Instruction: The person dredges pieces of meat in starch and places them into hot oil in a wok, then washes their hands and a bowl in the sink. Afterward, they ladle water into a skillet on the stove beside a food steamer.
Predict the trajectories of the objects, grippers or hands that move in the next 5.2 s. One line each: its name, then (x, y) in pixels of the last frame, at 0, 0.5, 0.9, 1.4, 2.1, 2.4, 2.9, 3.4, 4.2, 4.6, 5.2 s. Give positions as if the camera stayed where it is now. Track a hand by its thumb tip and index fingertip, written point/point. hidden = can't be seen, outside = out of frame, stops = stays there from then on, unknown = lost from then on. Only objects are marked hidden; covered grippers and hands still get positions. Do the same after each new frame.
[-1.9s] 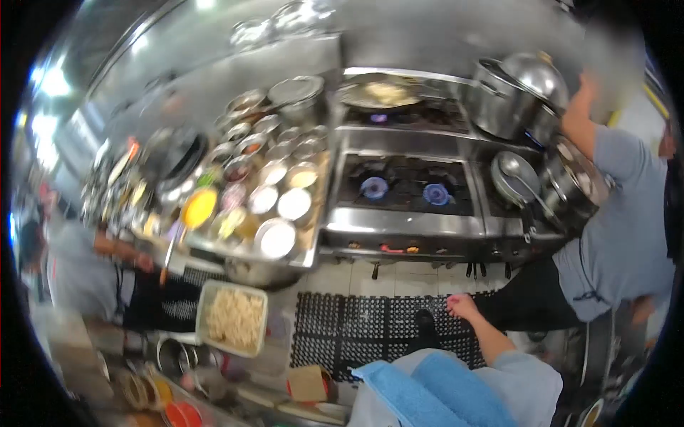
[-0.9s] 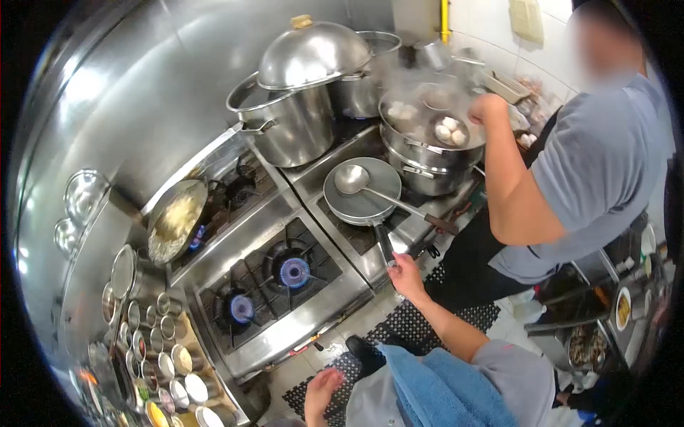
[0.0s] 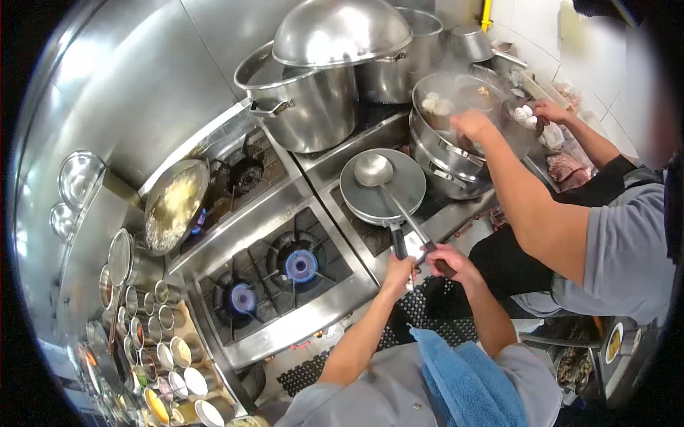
large gray skillet with black handle: (383, 186) (326, 218) (291, 263) (292, 263) (294, 263) (294, 263) (285, 262) stops
long steel ladle with dark handle: (402, 209) (365, 243) (316, 286) (312, 289) (312, 285) (315, 288) (305, 292) stops
left hand: (413, 258)/(410, 260) (352, 327)/(347, 325) (330, 344)/(325, 340) (332, 337)/(328, 336) (339, 331)/(336, 331) (336, 335)/(333, 334) (324, 334)/(321, 336) stops
right hand: (430, 257)/(426, 252) (420, 313)/(415, 306) (358, 331)/(351, 324) (354, 332)/(348, 328) (345, 341)/(341, 329) (355, 340)/(352, 315) (346, 340)/(340, 314) (346, 334)/(340, 310) stops

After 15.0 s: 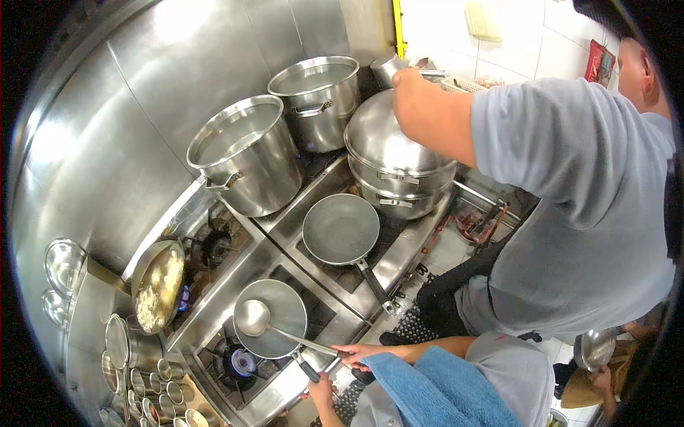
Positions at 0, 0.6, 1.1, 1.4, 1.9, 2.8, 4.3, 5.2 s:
large gray skillet with black handle: (270, 319) (270, 320) (270, 320) (271, 319) (273, 319) (266, 321) (292, 221) (265, 206)
long steel ladle with dark handle: (294, 338) (294, 338) (294, 338) (296, 338) (298, 337) (294, 337) (297, 115) (261, 117)
left hand: (326, 374)/(326, 376) (326, 373)/(326, 376) (326, 374)/(326, 376) (326, 375)/(325, 375) (327, 375)/(325, 376) (320, 372)/(320, 373) (326, 321)/(320, 317) (304, 311)/(297, 305)
right hand: (342, 362)/(330, 347) (342, 363)/(330, 346) (342, 362)/(331, 346) (342, 362)/(331, 346) (343, 362)/(334, 352) (328, 357)/(327, 354) (352, 166)/(341, 137) (273, 111)/(280, 110)

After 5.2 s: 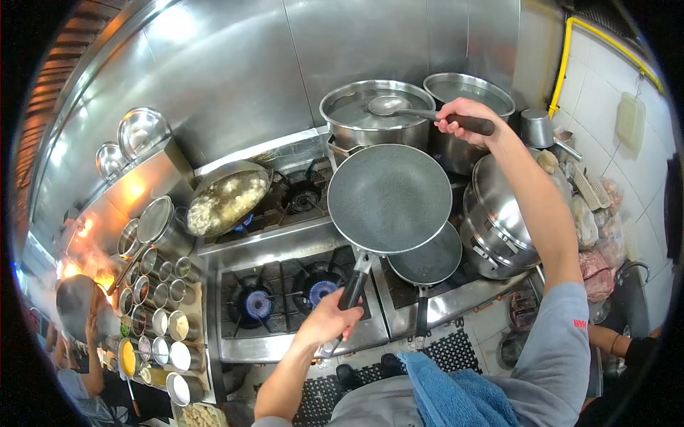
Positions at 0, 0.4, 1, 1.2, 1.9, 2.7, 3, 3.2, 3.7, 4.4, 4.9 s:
large gray skillet with black handle: (389, 200) (399, 185) (407, 184) (405, 183) (396, 181) (390, 187) (390, 189) (390, 189) (387, 186) (384, 186) (387, 191)
long steel ladle with dark handle: (425, 114) (466, 112) (510, 161) (505, 178) (431, 110) (468, 117) (498, 140) (502, 161) (470, 148) (420, 117) (477, 130)
left hand: (365, 314)/(362, 304) (373, 296)/(369, 285) (377, 293)/(372, 282) (376, 292)/(370, 281) (374, 293)/(368, 286) (365, 296)/(362, 284) (363, 295)/(359, 284) (364, 295)/(360, 284) (362, 295)/(358, 286) stops
right hand: (440, 116)/(446, 119) (488, 111)/(489, 120) (553, 189)/(546, 189) (551, 223)/(539, 211) (454, 136)/(453, 130) (495, 118)/(498, 125) (539, 154)/(536, 157) (547, 196)/(532, 185) (515, 212)/(504, 176) (437, 115)/(445, 116) (515, 133)/(515, 139)

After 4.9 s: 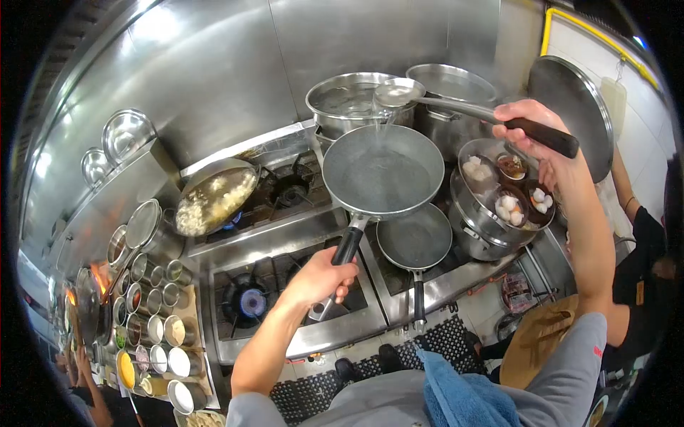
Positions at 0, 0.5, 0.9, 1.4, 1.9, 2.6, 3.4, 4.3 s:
large gray skillet with black handle: (383, 171) (369, 179) (362, 178) (366, 175) (372, 178) (358, 220) (316, 284) (307, 282)
long steel ladle with dark handle: (465, 109) (465, 178) (436, 147) (397, 106) (437, 96) (454, 219) (374, 295) (418, 287)
left hand: (360, 274)/(356, 265) (346, 279)/(342, 271) (345, 282)/(341, 273) (355, 282)/(349, 274) (355, 280)/(351, 273) (333, 325)/(329, 317) (322, 364)/(320, 356) (324, 349)/(322, 349)
right hand: (500, 110)/(501, 116) (511, 235)/(500, 214) (473, 216)/(472, 179) (406, 110)/(408, 113) (457, 91)/(460, 96) (497, 247)/(489, 249) (409, 357)/(408, 329) (429, 344)/(436, 321)

